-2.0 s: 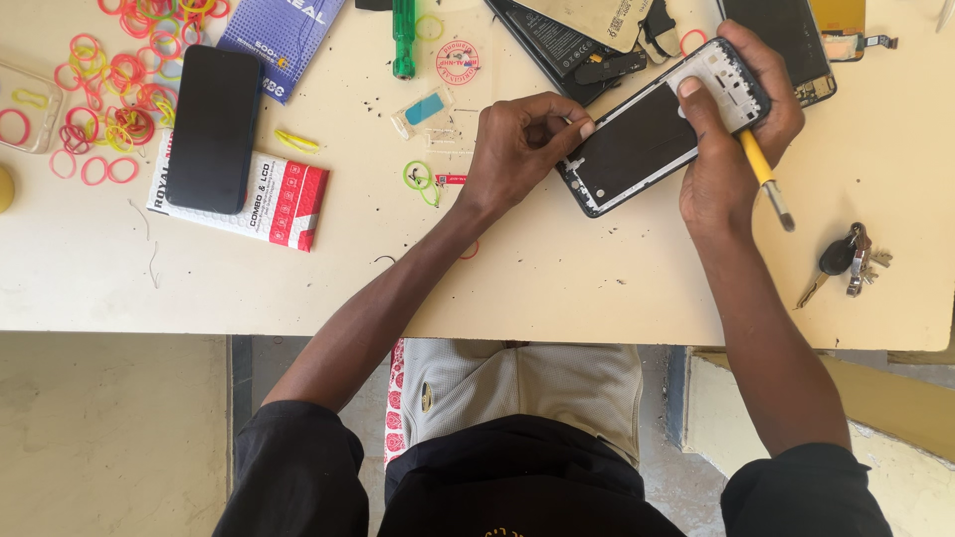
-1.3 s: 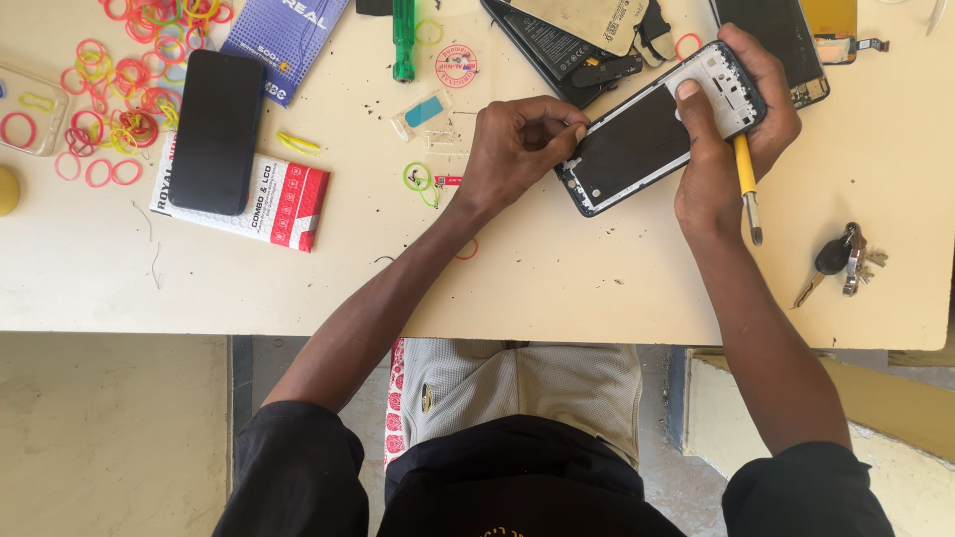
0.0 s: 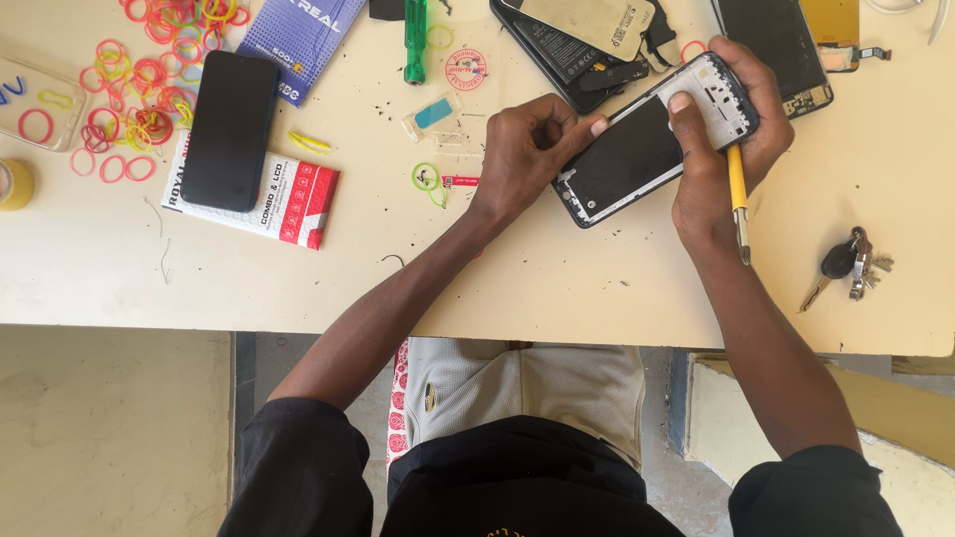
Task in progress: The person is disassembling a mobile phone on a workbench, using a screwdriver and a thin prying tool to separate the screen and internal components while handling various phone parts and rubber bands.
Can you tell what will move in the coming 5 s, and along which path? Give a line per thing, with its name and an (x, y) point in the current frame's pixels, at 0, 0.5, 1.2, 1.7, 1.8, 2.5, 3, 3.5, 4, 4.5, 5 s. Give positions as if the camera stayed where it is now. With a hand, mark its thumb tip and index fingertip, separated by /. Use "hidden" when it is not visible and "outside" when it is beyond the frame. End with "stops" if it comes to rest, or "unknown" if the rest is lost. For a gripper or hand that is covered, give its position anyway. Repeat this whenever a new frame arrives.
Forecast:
yellow-handled screwdriver: (739, 200) (745, 195) (712, 212) (711, 210) (710, 210) (705, 204) (737, 189) (759, 186) (748, 190) stops
left hand: (600, 125)/(573, 144) (576, 133)/(584, 127) (582, 150)/(584, 134) (577, 150)/(575, 147) (579, 146)/(579, 145) (572, 138)/(575, 131) (571, 111)/(580, 107) (577, 136)/(589, 126) (573, 142)/(586, 126) (585, 126)/(581, 120) (577, 120)/(582, 130)

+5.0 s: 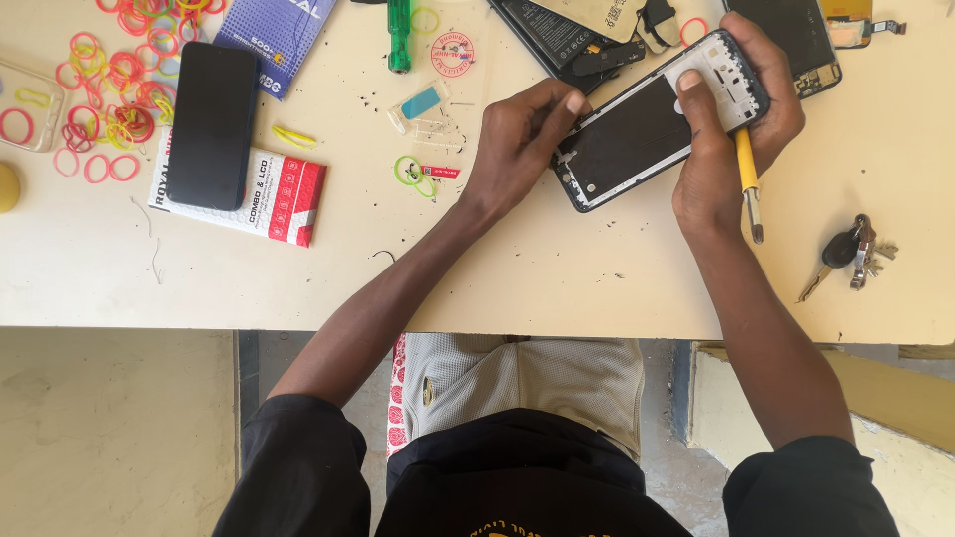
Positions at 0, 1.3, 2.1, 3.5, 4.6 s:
yellow-handled screwdriver: (749, 182) (749, 187) (751, 181) (736, 196) (711, 205)
left hand: (570, 106)/(577, 117) (588, 117)/(572, 128) (575, 126)/(572, 128) (579, 117)/(565, 130) (570, 143)/(572, 127)
right hand: (687, 79)/(726, 34) (684, 87)/(720, 35) (683, 83)/(719, 37) (675, 88)/(711, 40) (665, 93)/(712, 37)

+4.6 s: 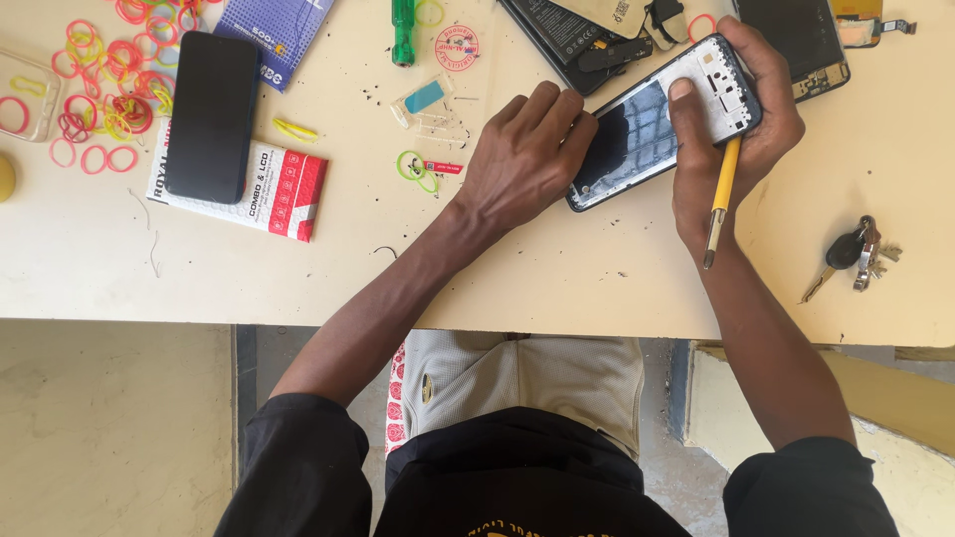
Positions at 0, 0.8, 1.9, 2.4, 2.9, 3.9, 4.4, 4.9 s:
opened phone frame with black and silver interior: (654, 124) (664, 114) (665, 122) (663, 127) (672, 129) (677, 127) stops
yellow-handled screwdriver: (721, 201) (729, 186) (741, 194) (740, 198) (764, 187) (771, 198) (779, 197) (781, 205)
left hand: (577, 136)/(580, 120) (583, 122)/(576, 113) (573, 130)/(575, 121) (581, 129)/(573, 123) (576, 144)/(582, 129) (595, 122)/(591, 123) (594, 134)/(601, 129) (596, 138)/(606, 126)
right hand: (676, 86)/(726, 28) (687, 79)/(732, 30) (689, 82)/(735, 27) (687, 87)/(732, 34) (702, 90)/(742, 39) (709, 88)/(757, 38) (714, 89)/(757, 38) (720, 89)/(765, 44)

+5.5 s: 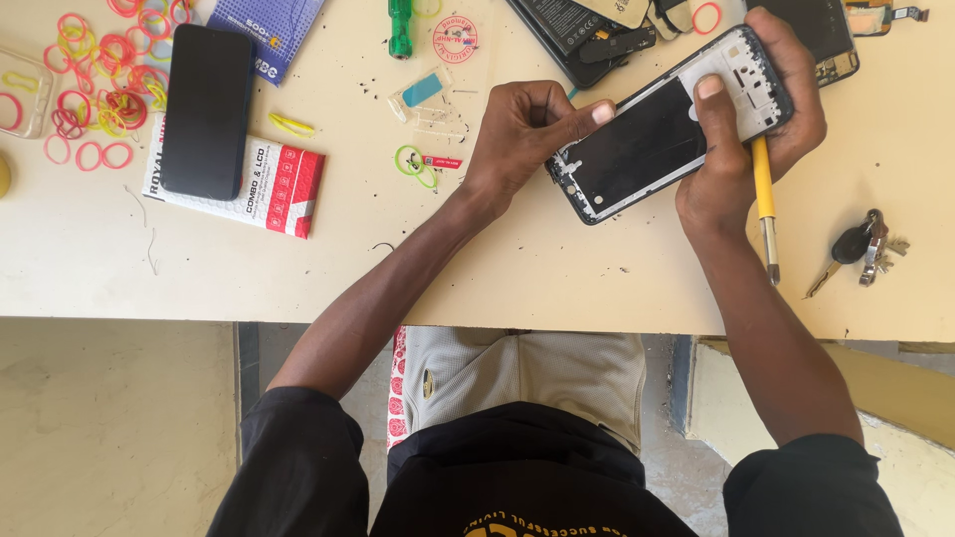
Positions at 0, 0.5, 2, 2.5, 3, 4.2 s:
opened phone frame with black and silver interior: (668, 125) (689, 117) (675, 123) (671, 121) (674, 126) (678, 113)
yellow-handled screwdriver: (766, 207) (784, 202) (766, 208) (763, 212) (762, 217) (773, 195)
left hand: (601, 117)/(562, 145) (588, 132)/(599, 121) (593, 137)/(587, 133) (597, 115)/(577, 131) (582, 147)/(592, 123) (581, 125)/(586, 104)
right hand: (708, 79)/(752, 34) (730, 72)/(776, 28) (711, 76)/(755, 30) (710, 86)/(759, 32) (710, 86)/(756, 38) (719, 71)/(771, 27)

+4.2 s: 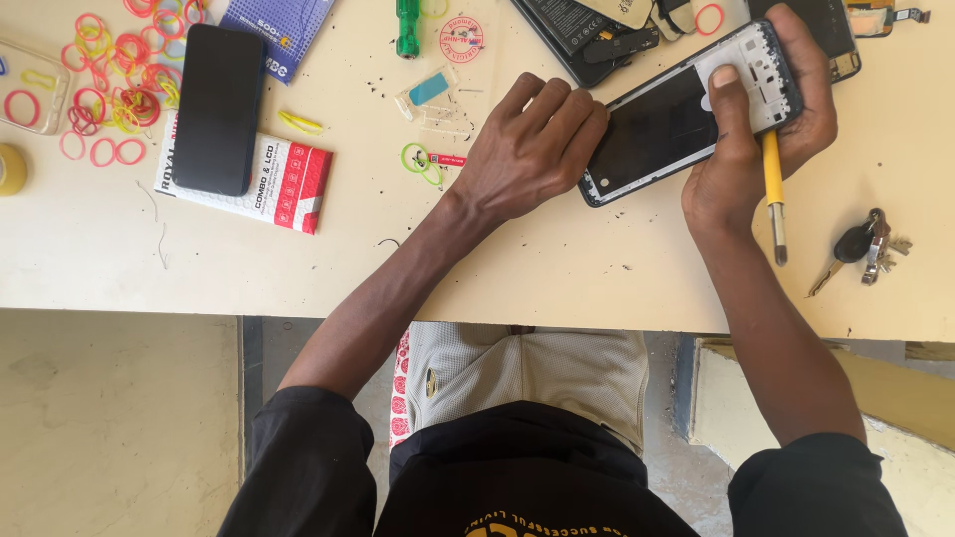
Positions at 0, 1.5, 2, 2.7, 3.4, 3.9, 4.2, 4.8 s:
yellow-handled screwdriver: (774, 195) (791, 187) (778, 187) (772, 178) (776, 163) (763, 164) (765, 163) (805, 167)
left hand: (585, 125)/(590, 105) (593, 122)/(592, 120) (580, 101)/(578, 106) (578, 115)/(577, 121) (525, 77)/(524, 97) (493, 115)/(488, 107) (517, 160)/(520, 167) (557, 66)/(564, 28)

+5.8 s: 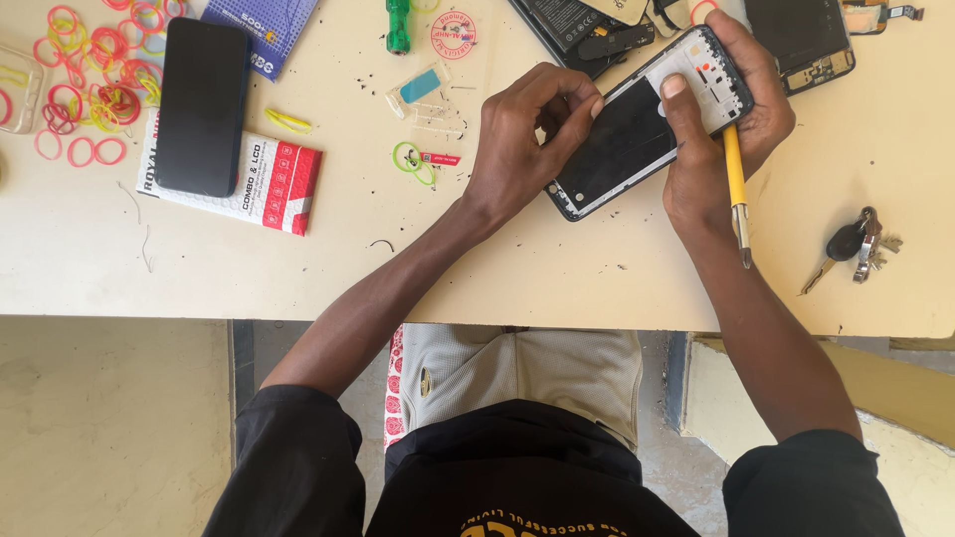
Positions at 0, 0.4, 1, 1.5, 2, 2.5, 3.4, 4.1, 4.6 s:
yellow-handled screwdriver: (737, 194) (722, 205) (723, 211) (750, 197) (739, 196) (730, 188) (727, 184) (730, 191) (744, 186)
left hand: (595, 108)/(588, 103) (598, 104)/(582, 107) (597, 105)/(572, 124) (582, 122)/(594, 104) (597, 107)/(585, 109) (599, 97)/(582, 102) (603, 105)/(588, 106) (602, 106)/(579, 114) (601, 107)/(599, 102)
right hand: (664, 79)/(715, 19) (661, 91)/(704, 36) (654, 96)/(695, 43) (681, 80)/(733, 20) (667, 80)/(719, 19) (664, 79)/(711, 14) (659, 88)/(697, 26) (656, 88)/(693, 28) (670, 79)/(712, 19)

